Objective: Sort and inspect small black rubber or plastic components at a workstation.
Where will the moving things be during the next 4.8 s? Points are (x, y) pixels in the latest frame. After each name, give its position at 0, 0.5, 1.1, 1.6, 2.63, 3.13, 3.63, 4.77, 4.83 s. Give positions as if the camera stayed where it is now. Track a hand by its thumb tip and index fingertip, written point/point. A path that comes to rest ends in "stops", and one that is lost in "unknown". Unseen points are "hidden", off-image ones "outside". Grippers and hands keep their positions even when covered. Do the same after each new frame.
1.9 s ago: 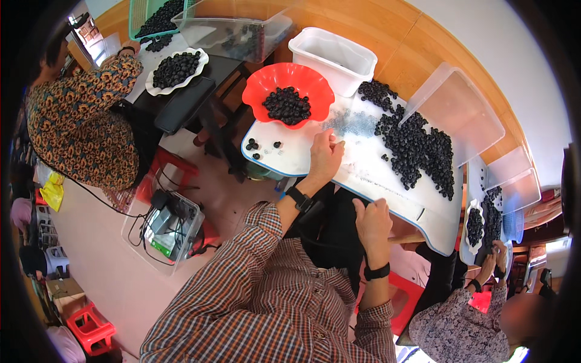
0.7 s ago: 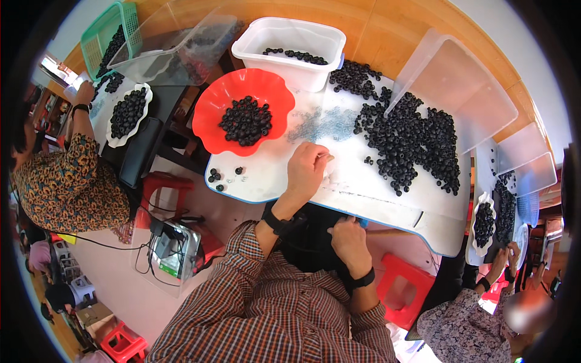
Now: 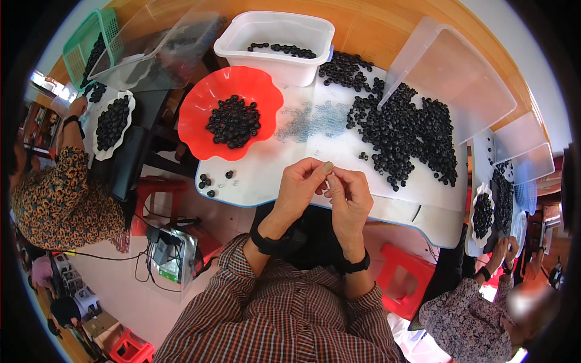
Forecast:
small black round cap: hidden hidden hidden (359, 169) (351, 179) (343, 185) (333, 181) (332, 176) (333, 175)
small black round cap: (362, 155) (362, 155) (362, 155) (362, 155) (362, 155) (362, 155) (362, 155) (350, 169) (349, 171)
left hand: (328, 164)/(330, 174) (361, 169)/(360, 176) (371, 158)/(377, 150) (351, 166)/(363, 161) (339, 174)/(349, 172) (337, 182)/(342, 178) (328, 175)/(333, 176) (323, 175)/(333, 168) (323, 175)/(333, 167)
right hand: (332, 178)/(335, 171) (367, 183)/(369, 180) (375, 187)/(376, 183) (373, 187)/(373, 182) (359, 188)/(359, 180) (349, 190)/(349, 187) (348, 177)/(348, 176) (354, 169)/(353, 161) (353, 171)/(350, 162)

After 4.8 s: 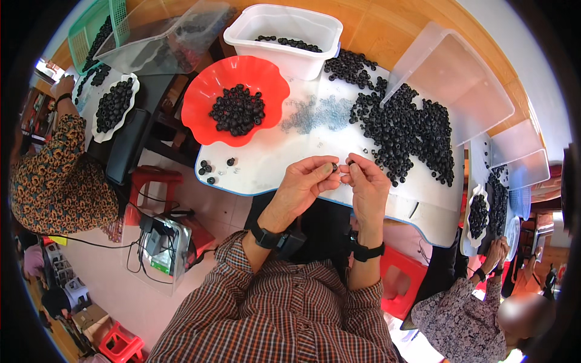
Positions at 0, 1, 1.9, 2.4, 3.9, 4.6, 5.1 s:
small black round cap: (350, 163) (349, 171) (343, 175) hidden hidden hidden hidden
left hand: (325, 166)/(335, 159) (334, 168)/(345, 163) (333, 171)/(339, 160) (331, 174)/(333, 165) (311, 140)/(309, 134) (351, 162)/(351, 164) (366, 146)/(362, 148)
right hand: (354, 164)/(351, 155) (348, 176)/(351, 164) (344, 178)/(348, 170) (333, 184)/(335, 175) (333, 177)/(335, 168) (355, 171)/(356, 163) (376, 171)/(376, 169)

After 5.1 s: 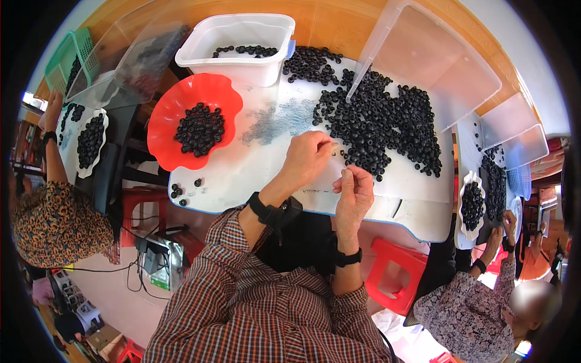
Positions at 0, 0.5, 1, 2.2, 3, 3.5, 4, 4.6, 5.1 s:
small black round cap: hidden (349, 163) (342, 163) (320, 177) (316, 179) (313, 180) (309, 179) (308, 179) (304, 179)
left hand: (334, 147)/(332, 149) (345, 169)/(349, 160) (338, 162)/(343, 159) (313, 175)/(324, 170) unknown
right hand: (347, 172)/(348, 170) (366, 179)/(366, 175) (357, 178)/(357, 176) (325, 183)/(330, 178) (322, 183)/(327, 178) (318, 184)/(321, 180) (355, 168)/(356, 166) (341, 174)/(343, 165) (310, 183)/(312, 174)

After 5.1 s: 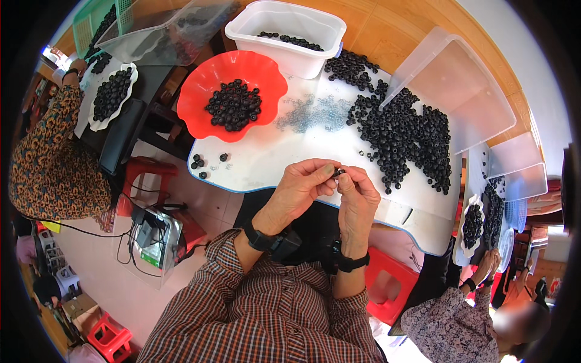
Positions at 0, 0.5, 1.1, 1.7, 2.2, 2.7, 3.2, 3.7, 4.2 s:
left hand: (327, 167)/(339, 165) (329, 169)/(340, 164) (325, 173)/(330, 166) (302, 163)/(312, 157) (233, 99)/(232, 93) (327, 139)/(328, 130) (321, 145)/(323, 137) (321, 144)/(322, 140) (347, 154)/(348, 151)
right hand: (341, 176)/(343, 169) (340, 178)/(345, 171) (330, 181)/(335, 176) (323, 186)/(328, 175) (337, 179)/(338, 175) (337, 177)/(339, 172) (338, 176)/(339, 171) (333, 157)/(336, 149) (351, 179)/(355, 175)

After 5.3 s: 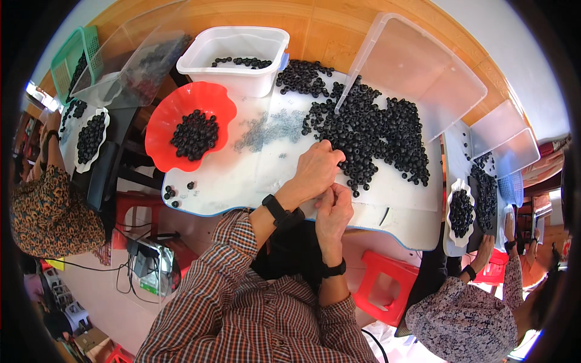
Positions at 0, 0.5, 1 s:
small black round cap: (341, 164) (329, 166) (312, 178)
left hand: (336, 166)/(338, 160) (328, 172)/(330, 165) (303, 173)/(313, 169)

